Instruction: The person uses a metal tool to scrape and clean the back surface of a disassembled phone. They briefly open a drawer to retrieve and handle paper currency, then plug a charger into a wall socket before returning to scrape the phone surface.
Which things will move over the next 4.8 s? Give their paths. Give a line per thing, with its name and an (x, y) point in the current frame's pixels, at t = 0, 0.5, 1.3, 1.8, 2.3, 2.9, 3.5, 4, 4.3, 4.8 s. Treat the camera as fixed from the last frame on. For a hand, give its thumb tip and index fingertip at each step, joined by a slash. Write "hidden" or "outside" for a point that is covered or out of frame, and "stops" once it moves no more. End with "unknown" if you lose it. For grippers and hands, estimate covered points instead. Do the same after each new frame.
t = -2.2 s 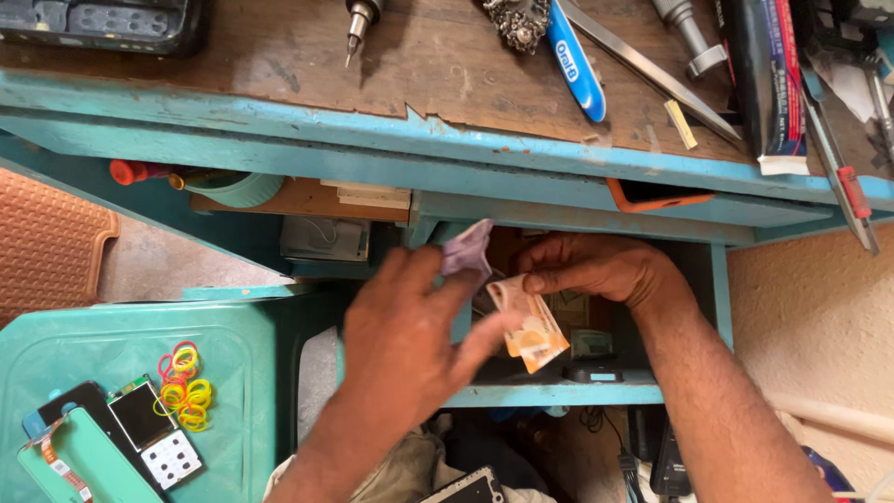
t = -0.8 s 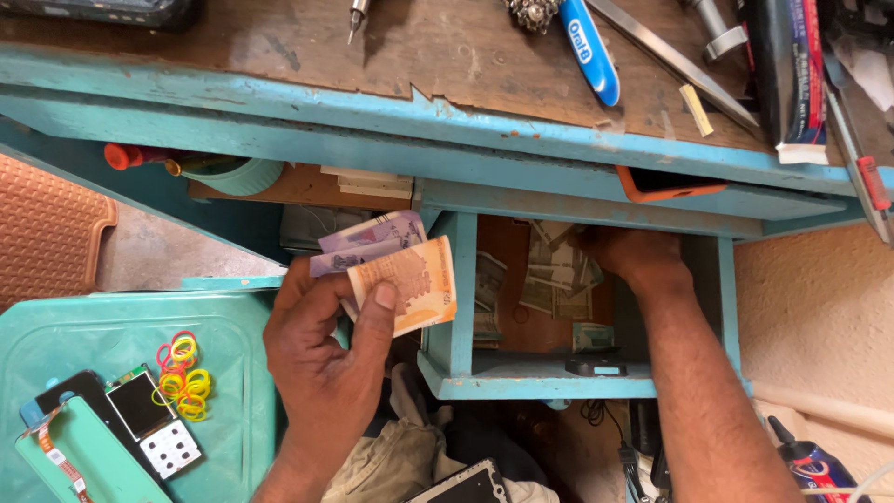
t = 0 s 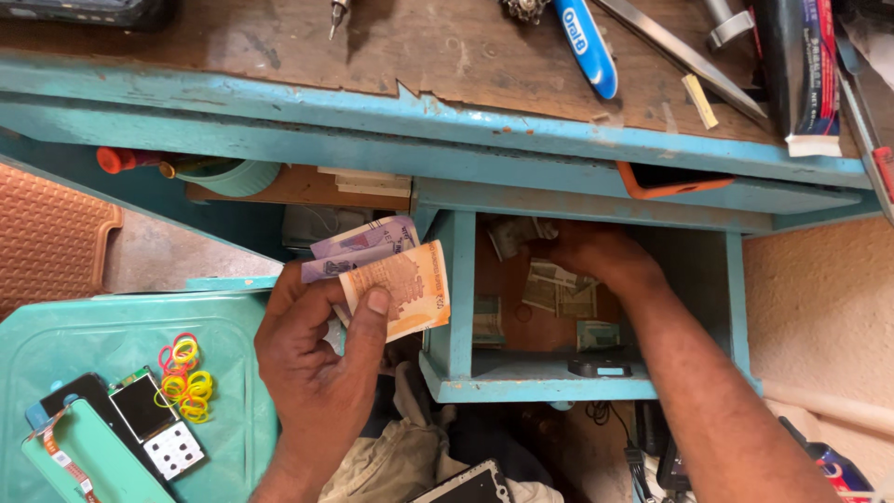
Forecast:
orange and purple banknotes: (383, 279) (382, 285) (376, 285) (344, 304) (266, 382) outside hidden hidden hidden hidden
green and yellow banknotes: (487, 323) (491, 307) (517, 295) (521, 293) (551, 288) (609, 334) (782, 472) (782, 472) (782, 472) hidden
blue wooden drawer: (587, 319) (587, 319) (587, 319) (587, 319) (587, 319) (587, 319) (587, 319) (619, 290) (612, 278) (570, 216)
disassembled smartphone frame: (471, 488) (471, 488) (471, 488) (471, 488) (471, 488) (471, 488) (471, 488) (471, 488) (471, 488) outside
left hand: (380, 297)/(378, 284) (379, 301)/(373, 291) (367, 303)/(365, 293) (321, 324)/(327, 320) (222, 437)/(122, 374) outside (542, 306)/(534, 303) (570, 305)/(558, 266) (561, 333)/(568, 299) outside/(477, 489)
right hand: (522, 257)/(530, 218) (494, 316)/(499, 294) (519, 299)/(541, 274) (531, 286)/(542, 270) (596, 281)/(580, 270) (652, 302)/(662, 299) (717, 345)/(712, 324) (594, 419)/(588, 402) (510, 449)/(508, 432) (534, 416)/(522, 403)

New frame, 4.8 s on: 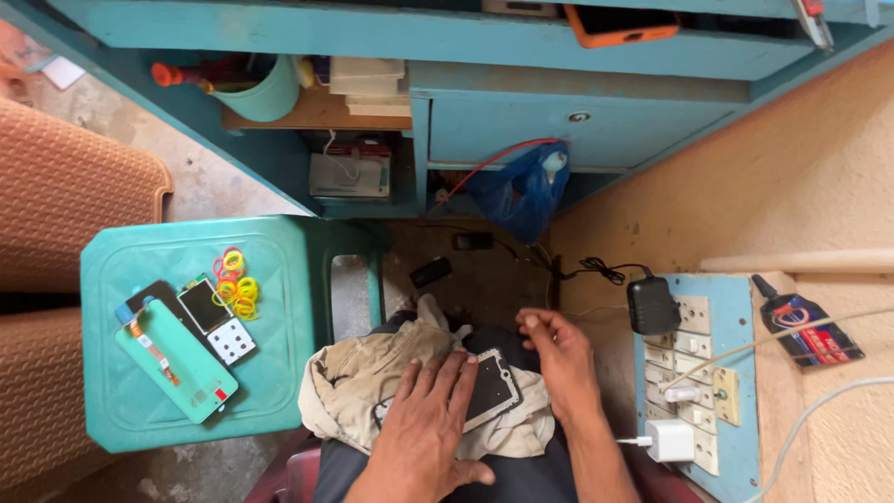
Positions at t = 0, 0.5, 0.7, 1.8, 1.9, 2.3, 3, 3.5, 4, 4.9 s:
black keypad phone: (472, 240) (472, 240) (472, 240) hidden hidden (463, 296) (463, 218) (431, 280) (454, 293) (461, 310)
black phone back cover: (430, 271) (430, 271) (430, 271) (430, 271) (434, 280) (457, 286) (467, 250) (436, 343) (540, 384) (455, 363)
disassembled smartphone frame: (468, 394) (465, 411) hidden hidden hidden hidden (469, 426) (446, 412) stops
left hand: (494, 479)/(470, 353) (446, 416)/(456, 380) (445, 370)/(444, 343) (426, 291)/(417, 255) (426, 299)/(418, 264) (440, 367)/(438, 329) (456, 474)/(470, 390) (440, 302)/(424, 265) (448, 298)/(463, 264) (455, 305)/(480, 275)
right hand: (529, 321)/(520, 315) (484, 273)/(478, 274) (467, 256)/(465, 256) (445, 298)/(450, 286) (450, 309)/(458, 296) (452, 304)/(470, 296) (459, 234)/(471, 240) (445, 349)/(455, 313) (541, 337)/(558, 304) (482, 356)/(471, 348)

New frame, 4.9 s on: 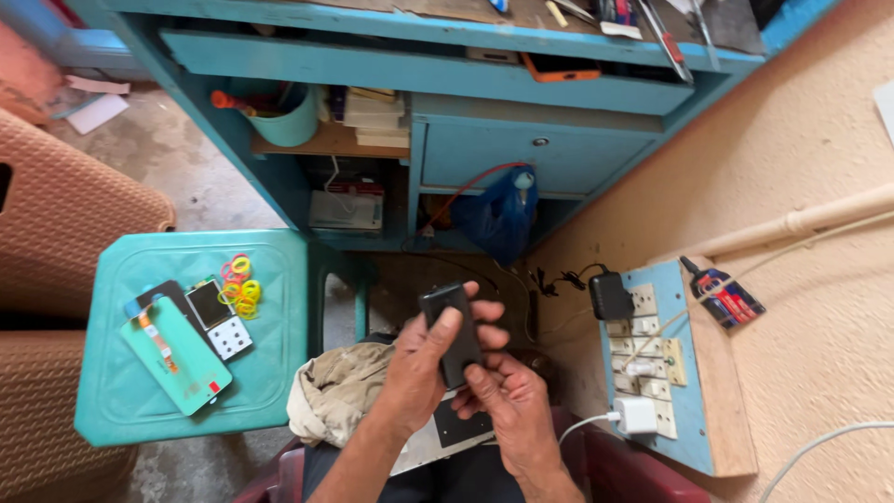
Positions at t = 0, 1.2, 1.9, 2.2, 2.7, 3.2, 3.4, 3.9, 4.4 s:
black keypad phone: (451, 333) (426, 282) (439, 255) (439, 257) (439, 267) (447, 275) stops
black phone back cover: (454, 335) (427, 283) (439, 256) (439, 257) (439, 267) (447, 275) (448, 275) hidden hidden
black multi-plug charger cable: (562, 279) (558, 294) (523, 264) (522, 260) (540, 247) (542, 247) (540, 247) (531, 244) (523, 257)
left hand: (449, 312)/(469, 290) (436, 305)/(416, 257) (461, 270)/(440, 245) (464, 271)/(446, 250) (445, 294)/(454, 245) (449, 302)/(462, 252) (447, 301)/(467, 245) (443, 303)/(463, 241) (437, 283)/(458, 248)
right hand: (473, 368)/(462, 364) (534, 286)/(544, 296) (487, 275)/(485, 262) (487, 271)/(486, 262) (490, 262)/(498, 251) (490, 261)/(500, 251) (488, 266)/(498, 254) (483, 274)/(490, 263) (477, 280)/(492, 259)

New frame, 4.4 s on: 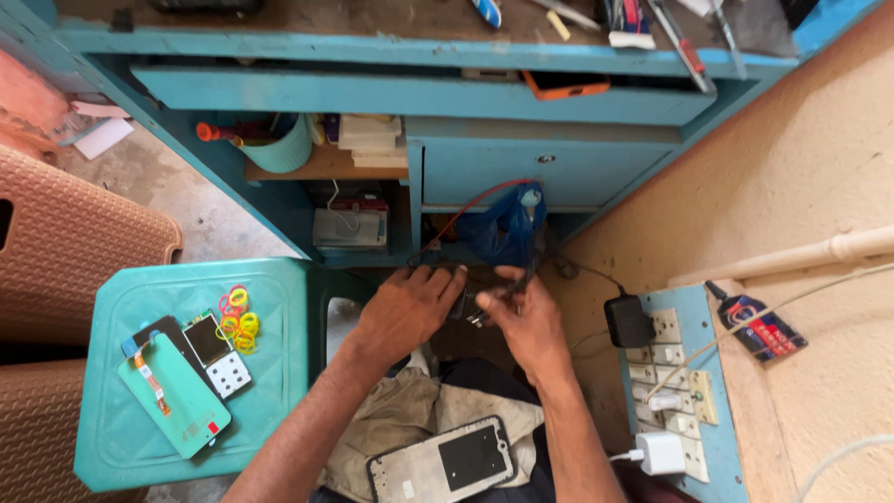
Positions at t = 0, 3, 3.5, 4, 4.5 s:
black keypad phone: (455, 291) (649, 166) (675, 127) (688, 101) (687, 91)
black multi-plug charger cable: (528, 277) (616, 264) (642, 244) (673, 203) (671, 192)
left hand: (439, 302)/(460, 265) outside (396, 281)/(401, 259) (365, 359)/(372, 336) (371, 361)/(381, 342)
right hand: (480, 299)/(496, 275) (654, 208)/(658, 189) (687, 169)/(690, 154) (722, 109)/(722, 110) (762, 77)/(733, 85)

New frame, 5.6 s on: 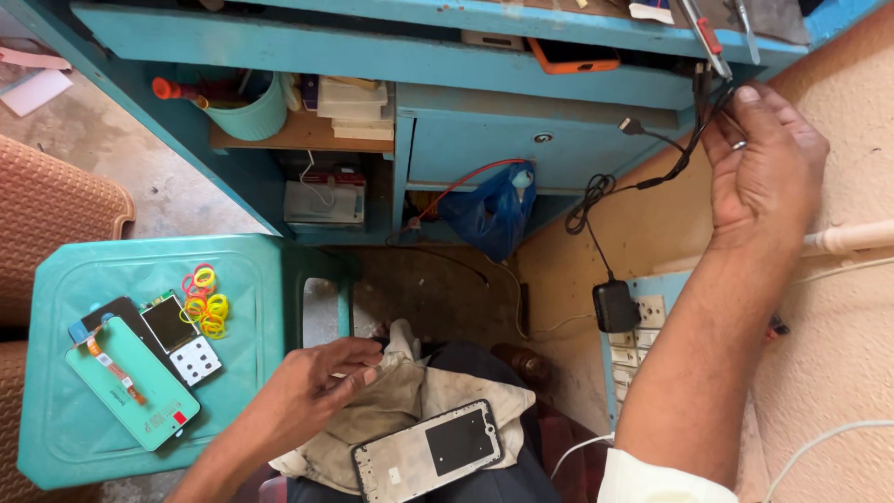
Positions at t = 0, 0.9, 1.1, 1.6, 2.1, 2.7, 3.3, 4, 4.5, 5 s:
disassembled smartphone frame: (427, 451) (427, 451) (427, 451) (427, 451) (427, 451) (421, 459) (425, 469) (432, 456) (395, 502) (395, 502)
metal cutter with red slider: (705, 34) (705, 34) hidden hidden hidden hidden hidden hidden (481, 342) (491, 357)
left hand: (373, 374)/(378, 349) (504, 346)/(503, 334) (587, 316)/(580, 303) (608, 303)/(595, 312) (585, 308)/(569, 306) (423, 454)/(414, 414) (416, 443)/(415, 431) (407, 448)/(409, 419) (414, 415)/(408, 380) (396, 411)/(393, 402)
right hand: (746, 94)/(744, 84) (535, 188)/(532, 171) (378, 350)/(364, 332) (356, 390)/(342, 378) (390, 392)/(377, 377) (502, 391)/(497, 372) outside (714, 33)/(728, 16) (447, 344)/(444, 331) (479, 347)/(468, 342)

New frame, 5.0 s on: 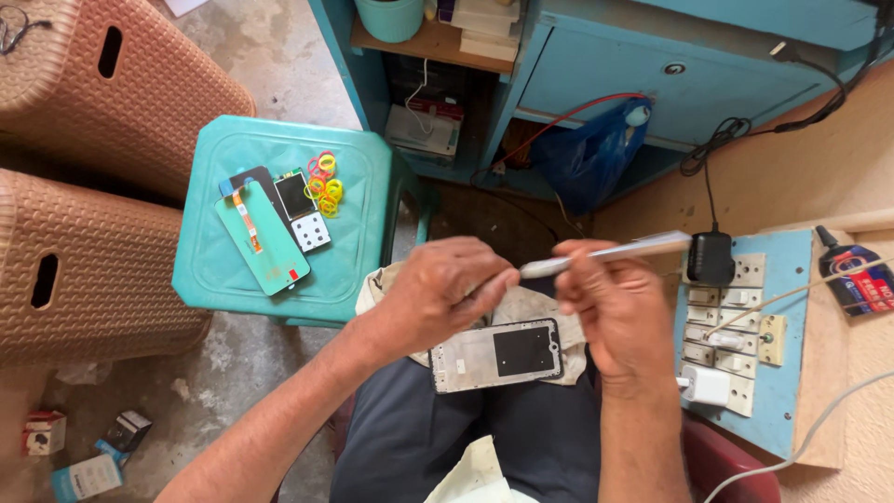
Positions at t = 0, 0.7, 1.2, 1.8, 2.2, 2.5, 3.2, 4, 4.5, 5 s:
disassembled smartphone frame: (496, 355) (494, 364) (501, 358) (497, 358) (505, 355) (509, 359) (520, 364) (519, 357) (513, 352) (514, 352)
metal cutter with red slider: (603, 256) (546, 376) (548, 372) (559, 365) (561, 360) (543, 383) (489, 396) (481, 405) stops
left hand: (511, 280)/(506, 275) (448, 377)/(423, 362) (483, 342)/(478, 328) (448, 346)/(424, 326) (451, 358)/(424, 334) (459, 354)/(458, 370) (459, 359)/(464, 352) (459, 359)/(460, 349) stops
right hand: (587, 252)/(573, 249) (523, 363)/(516, 344) (524, 367)/(520, 349) (550, 354)/(536, 337) (547, 350)/(541, 341) (519, 370)/(512, 350) (474, 376)/(471, 357) stops

